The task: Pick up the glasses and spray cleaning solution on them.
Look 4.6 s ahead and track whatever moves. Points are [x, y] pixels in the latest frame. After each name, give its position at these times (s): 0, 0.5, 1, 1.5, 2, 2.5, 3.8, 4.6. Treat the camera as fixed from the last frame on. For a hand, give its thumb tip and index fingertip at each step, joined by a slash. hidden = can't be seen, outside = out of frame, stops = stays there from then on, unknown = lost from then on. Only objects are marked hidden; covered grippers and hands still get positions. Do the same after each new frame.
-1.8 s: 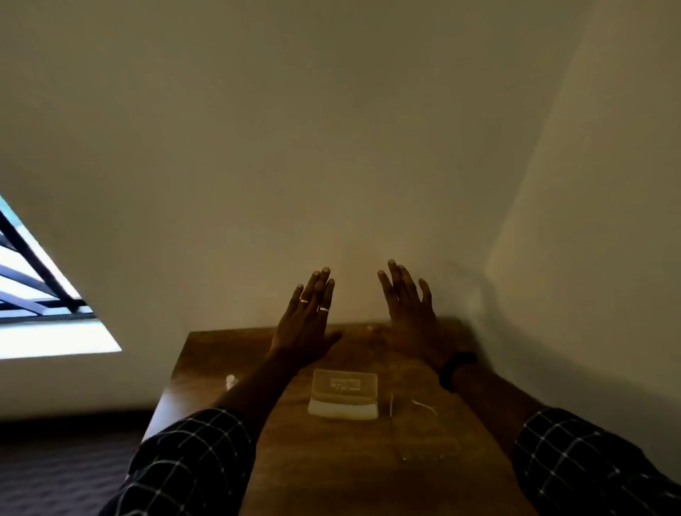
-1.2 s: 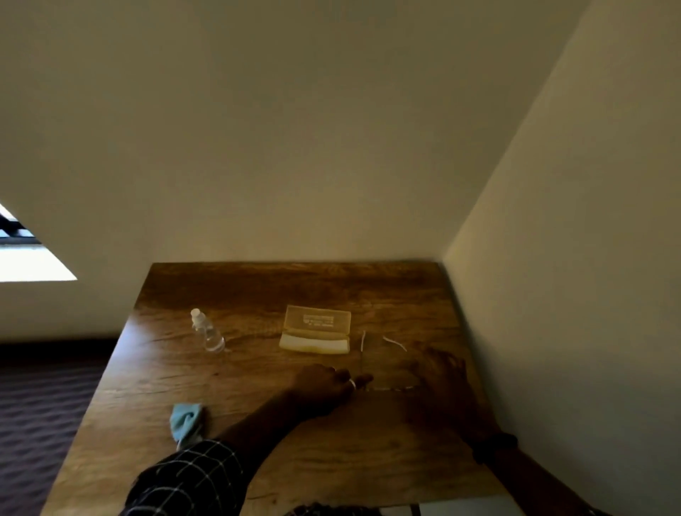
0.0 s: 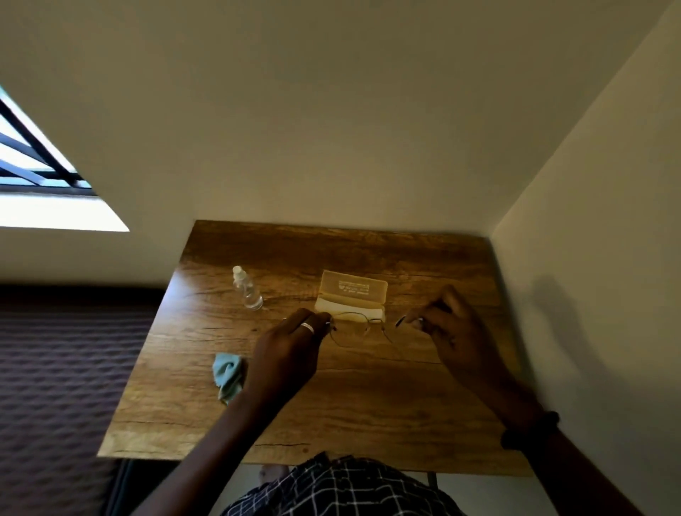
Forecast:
wire-frame eyeglasses: [377, 327] [299, 325] [239, 308] [212, 289] [323, 277] [384, 273] [366, 287] [365, 285]
small clear spray bottle: [248, 288] [248, 288] [248, 288] [248, 289] [401, 266] [430, 315] [389, 328] [434, 324]
left hand: [326, 328]/[331, 317] [254, 331]/[258, 320] [196, 312]/[205, 304] [164, 308]/[167, 290] [276, 290]/[278, 278] [343, 271]/[342, 276] [322, 290]/[327, 278] [316, 288]/[321, 273]
right hand: [416, 320]/[406, 315] [338, 313]/[326, 311] [267, 292]/[282, 244] [253, 311]/[240, 266] [393, 263]/[415, 223] [403, 319]/[426, 265] [362, 332]/[363, 283] [407, 325]/[418, 279]

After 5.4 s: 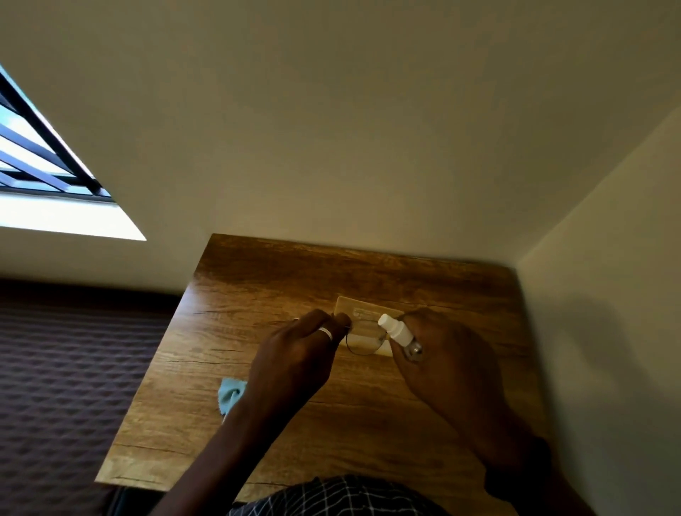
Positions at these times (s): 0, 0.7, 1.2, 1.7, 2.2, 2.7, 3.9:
wire-frame eyeglasses: [383, 334] [404, 336] [418, 345] [422, 332] [397, 324] [393, 324] [384, 332]
small clear spray bottle: [408, 342] [445, 355] [447, 367] [446, 372] [464, 384] [397, 392] [445, 391]
left hand: [340, 332]/[347, 317] [388, 370]/[401, 367] [387, 377]/[397, 363] [377, 344]/[381, 344] [341, 329]/[351, 317] [342, 334]/[349, 323] [331, 343]/[341, 330]
right hand: [388, 344]/[394, 331] [401, 344]/[408, 334] [420, 350]/[425, 351] [425, 338]/[429, 343] [435, 383]/[467, 344] [374, 391]/[387, 340] [416, 390]/[437, 338]

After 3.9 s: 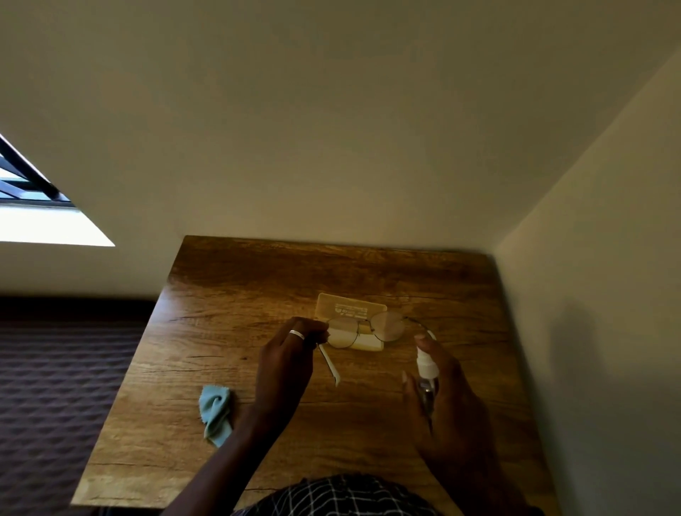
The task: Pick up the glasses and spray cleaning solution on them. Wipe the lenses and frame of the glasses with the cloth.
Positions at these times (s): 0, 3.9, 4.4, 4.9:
wire-frame eyeglasses: [365, 327] hidden [338, 307] [390, 321]
small clear spray bottle: [428, 381] [253, 287] stops
light blue cleaning cloth: [216, 413] hidden [293, 393] [419, 386]

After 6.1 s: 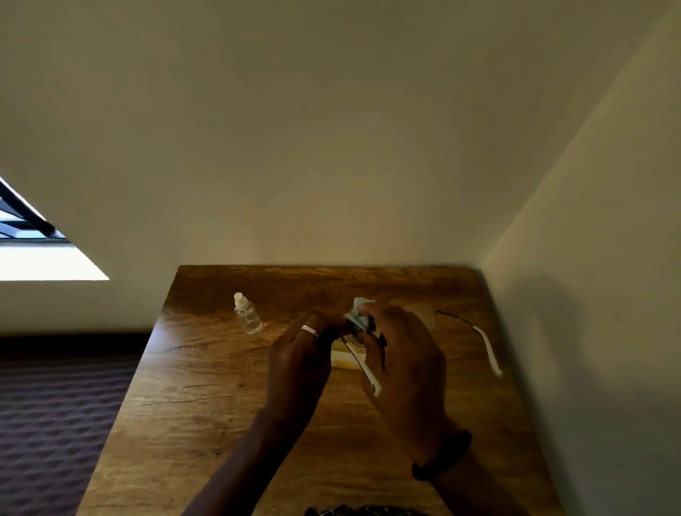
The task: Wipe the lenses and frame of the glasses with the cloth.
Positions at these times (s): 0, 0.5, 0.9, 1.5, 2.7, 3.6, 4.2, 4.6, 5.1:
wire-frame eyeglasses: [388, 319] [382, 340] [378, 331] [374, 337] [365, 326] [367, 329] [361, 340] [356, 336] [350, 343]
light blue cleaning cloth: [361, 318] [358, 345] [352, 329] [355, 346] [384, 323] [391, 326] [388, 343] [373, 340] [371, 363]
left hand: [340, 324]/[342, 323] [329, 343]/[334, 337] [332, 337]/[339, 332] [330, 344]/[334, 342] [309, 345]/[317, 336] [309, 351]/[320, 343] [306, 357]/[317, 346] [300, 359]/[310, 345] [305, 354]/[310, 347]
right hand: [366, 333]/[362, 304] [374, 356]/[369, 343] [363, 336]/[359, 315] [366, 352]/[370, 344] [391, 324]/[397, 306] [396, 324]/[401, 308] [393, 343]/[399, 343] [376, 335]/[376, 314] [383, 348]/[379, 346]

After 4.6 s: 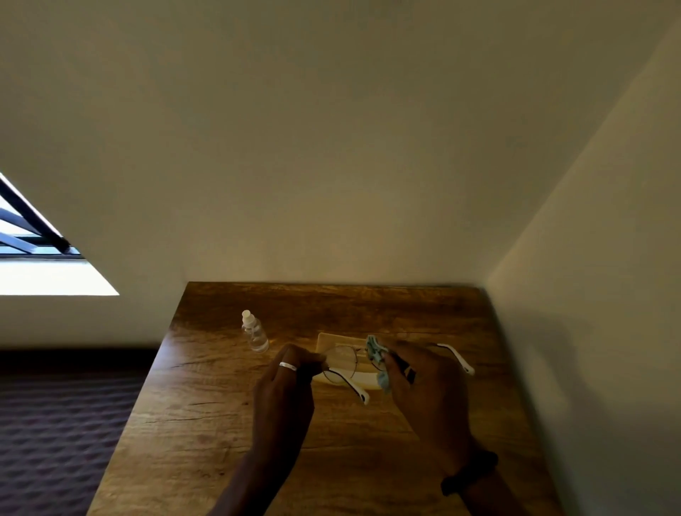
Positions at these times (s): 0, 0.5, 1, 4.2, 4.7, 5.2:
wire-frame eyeglasses: [362, 355] [356, 362] [372, 359] [350, 347] [361, 375] [361, 396]
light blue cleaning cloth: [379, 360] [377, 383] [340, 378] [386, 345] [386, 348] [376, 366]
left hand: [306, 378]/[317, 364] [312, 374]/[317, 367] [337, 373]/[345, 368] [305, 476]/[309, 451] [342, 417]/[344, 382] [369, 362]/[376, 341]
right hand: [382, 355]/[381, 334] [389, 369]/[385, 366] [352, 374]/[338, 353] [392, 321]/[387, 322] [386, 334]/[380, 330] [374, 347]/[365, 343]

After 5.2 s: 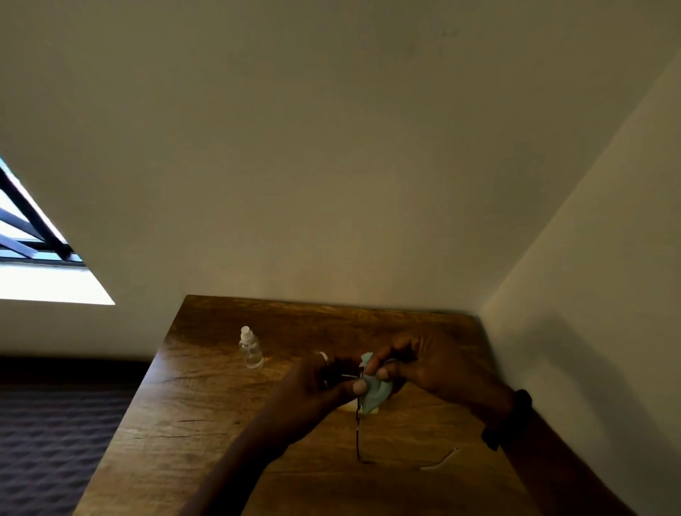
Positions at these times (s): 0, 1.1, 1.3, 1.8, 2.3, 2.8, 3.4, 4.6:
wire-frame eyeglasses: [359, 417] [352, 436] [352, 433] [352, 431] [341, 419] [348, 407] [348, 398] [346, 388]
light blue cleaning cloth: [375, 387] [373, 380] [365, 384] [396, 367] [478, 334] [350, 389] [358, 404] [335, 368]
left hand: [368, 382]/[375, 363] [362, 375]/[366, 378] [363, 378]/[367, 378] [347, 372]/[352, 380] [316, 366]/[327, 370] [325, 362]/[331, 373] [326, 391]/[331, 403] [313, 396]/[324, 377]
right hand: [373, 368]/[365, 364] [374, 359]/[362, 352] [365, 374]/[356, 372] [409, 375]/[404, 358] [495, 338]/[497, 322] [344, 388]/[345, 378] [359, 395]/[351, 388] [338, 389]/[327, 372]

